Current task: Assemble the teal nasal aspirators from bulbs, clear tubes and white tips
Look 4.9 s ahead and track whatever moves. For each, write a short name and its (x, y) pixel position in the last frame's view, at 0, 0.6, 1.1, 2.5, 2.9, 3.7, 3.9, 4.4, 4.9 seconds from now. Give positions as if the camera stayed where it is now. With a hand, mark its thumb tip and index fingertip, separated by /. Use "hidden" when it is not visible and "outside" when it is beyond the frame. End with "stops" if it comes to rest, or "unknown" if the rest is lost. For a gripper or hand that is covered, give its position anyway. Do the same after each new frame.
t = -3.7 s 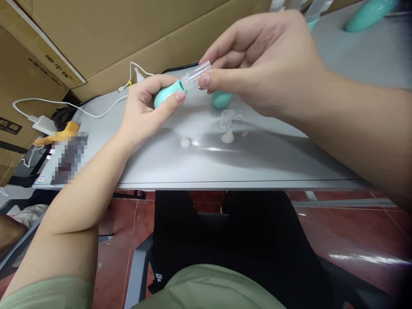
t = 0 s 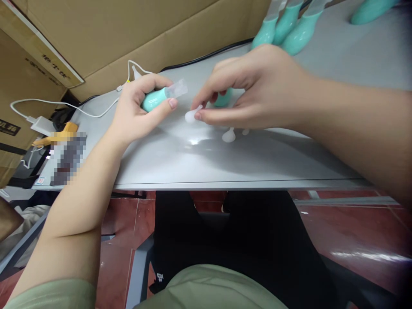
teal bulb: (155, 100) (156, 102) (156, 102) (159, 105) (161, 105) (176, 99) (185, 100) (188, 90) (185, 94)
clear tube: (176, 89) (179, 91) (180, 91) (182, 99) (182, 98) (187, 89) (189, 82) (188, 69) (182, 76)
white tip: (192, 116) (196, 84) (197, 83) (194, 95) (194, 94) (198, 77) (192, 65) (186, 51) (177, 61)
left hand: (177, 107)/(166, 94) (175, 108)/(171, 97) (182, 105)/(170, 97) (188, 108)/(173, 101) (190, 106)/(172, 102) (191, 101)/(186, 90) (189, 97)/(188, 82) (178, 88)/(182, 46) (180, 103)/(164, 46)
right hand: (192, 114)/(192, 116) (187, 90)/(204, 84) (184, 97)/(201, 80) (195, 97)/(190, 91) (196, 97)/(191, 94) (201, 75)/(201, 81) (205, 65)/(204, 66) (243, 33)/(224, 51) (247, 33)/(235, 47)

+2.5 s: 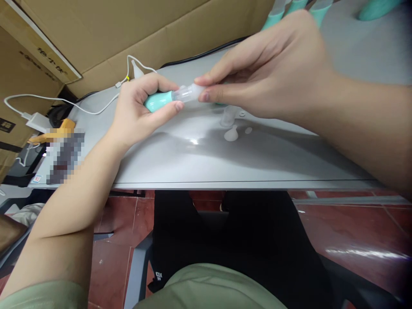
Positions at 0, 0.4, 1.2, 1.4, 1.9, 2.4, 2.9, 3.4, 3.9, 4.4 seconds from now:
teal bulb: (158, 101) (161, 101) (177, 94) (187, 95) (190, 85) (187, 89) (193, 74) stops
clear tube: (182, 94) (183, 93) (188, 84) (189, 77) (188, 63) (182, 71) stops
white tip: (196, 90) (196, 89) (200, 71) (194, 58) (187, 44) (178, 55) stops
white tip: (231, 134) (231, 134) (231, 134) (231, 134) (231, 134) (231, 134) (231, 134) (231, 135) (224, 128) (207, 91)
small translucent valve disc: (248, 130) (248, 130) (248, 130) (248, 130) (248, 130) (248, 130) (248, 130) (239, 139) (234, 118) (226, 85)
left hand: (189, 104)/(173, 97) (191, 102)/(172, 99) (192, 97)/(187, 85) (190, 92)/(189, 77) (178, 83)/(183, 39) (180, 100)/(164, 38) (209, 132)/(243, 94) (228, 133)/(241, 133) (223, 126)/(214, 134) (203, 97)/(196, 95)
right hand: (197, 92)/(191, 85) (198, 92)/(192, 88) (204, 68)/(204, 74) (208, 58)/(207, 58) (250, 23)/(229, 42) (254, 23)/(240, 38) (254, 95)/(265, 98) (233, 119)/(259, 95) (260, 122)/(262, 96) (215, 102)/(228, 84)

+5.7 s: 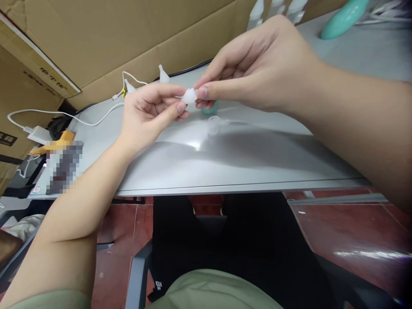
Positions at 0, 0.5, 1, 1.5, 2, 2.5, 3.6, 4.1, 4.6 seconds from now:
white tip: (189, 97) (191, 104) (191, 106) (192, 111) (193, 112) (195, 118) (191, 122) (197, 143) (197, 144)
left hand: (180, 111)/(178, 94) (180, 122)/(178, 98) (180, 107)/(176, 99) (186, 127)/(189, 105) (186, 124)/(189, 112) (189, 130)/(188, 120) (188, 130)/(190, 118) (189, 140)/(198, 144) (204, 142)/(216, 113)
right hand: (187, 92)/(197, 94) (188, 104)/(197, 98) (189, 108)/(197, 104) (190, 114)/(199, 107) (191, 114)/(199, 108) (193, 117)/(201, 113) (214, 102)/(216, 109) (227, 119)/(220, 115) (228, 119)/(217, 118)

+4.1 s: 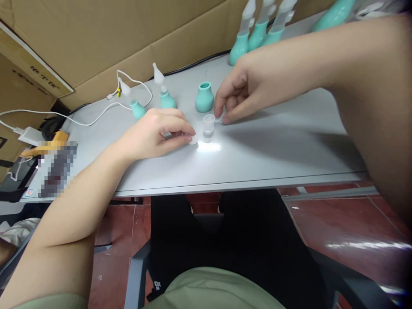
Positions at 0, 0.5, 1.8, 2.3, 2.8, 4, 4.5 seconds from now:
clear tube: (209, 125) (209, 125) (176, 99) (178, 102) (180, 103) (182, 107) (183, 107)
left hand: (185, 138)/(194, 141) (200, 140)/(211, 110) (175, 86)/(175, 96) (172, 100)/(179, 91) (183, 97)/(181, 90) (188, 105)/(176, 96) (187, 105)/(177, 96)
right hand: (223, 117)/(216, 113) (223, 116)/(213, 116) (191, 109)/(199, 105) (176, 109)/(197, 101) (182, 104)/(194, 102) (184, 119)/(191, 107) (181, 120)/(194, 106)

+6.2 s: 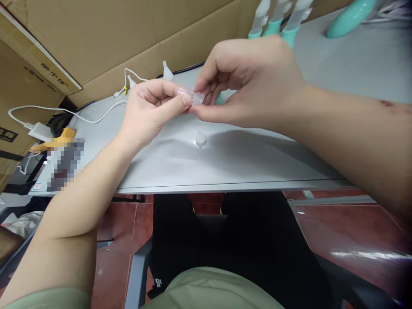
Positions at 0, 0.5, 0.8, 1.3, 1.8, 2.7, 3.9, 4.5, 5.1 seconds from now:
teal bulb: (220, 100) (220, 100) (220, 100) (220, 100) (220, 100) (210, 104) (173, 104) (172, 109) (173, 110)
clear tube: (191, 97) (196, 99) (198, 72) hidden hidden (209, 80) (198, 88) (197, 99) (197, 103)
small clear cap: hidden hidden (202, 69) hidden hidden (213, 80) hidden hidden hidden
left hand: (188, 89)/(174, 98) (199, 95)/(176, 100) (188, 101)/(178, 83) (189, 107)/(177, 104) (193, 116)/(185, 113) (194, 118)/(186, 116) (193, 103)/(183, 112) (192, 107)/(182, 114) (197, 109)/(180, 113)
right hand: (198, 110)/(201, 99) (187, 114)/(199, 98) (201, 86)/(188, 79) unknown

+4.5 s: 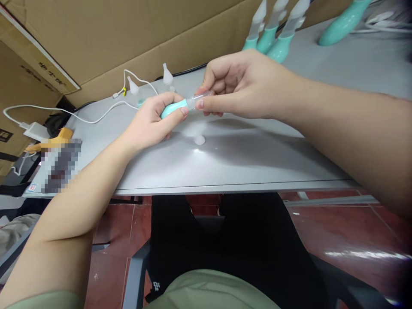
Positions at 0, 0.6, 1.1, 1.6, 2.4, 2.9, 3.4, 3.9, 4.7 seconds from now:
teal bulb: (174, 109) (175, 109) (174, 109) (176, 111) (161, 109) (158, 110) (158, 110) (161, 112) (163, 112)
clear tube: (197, 100) (197, 104) (196, 104) (195, 108) (186, 106) (182, 105) (184, 104) (185, 109) (184, 108)
white tip: (200, 140) (200, 140) (200, 140) (200, 140) (200, 140) (201, 117) (196, 100) (198, 108) (197, 106)
left hand: (192, 108)/(182, 114) (197, 109)/(180, 114) (190, 116)/(182, 111) (189, 122)/(183, 114) (190, 117)/(178, 109) (186, 115)/(174, 111) (185, 113)/(173, 112) (193, 122)/(179, 111) (191, 118)/(181, 109)
right hand: (186, 119)/(203, 101) (186, 120)/(204, 106) (186, 114)/(203, 106) (183, 118)/(204, 110) (185, 131)/(199, 115) (191, 127)/(200, 121) (183, 111)/(195, 102) (191, 114)/(202, 110) (188, 110)/(201, 110)

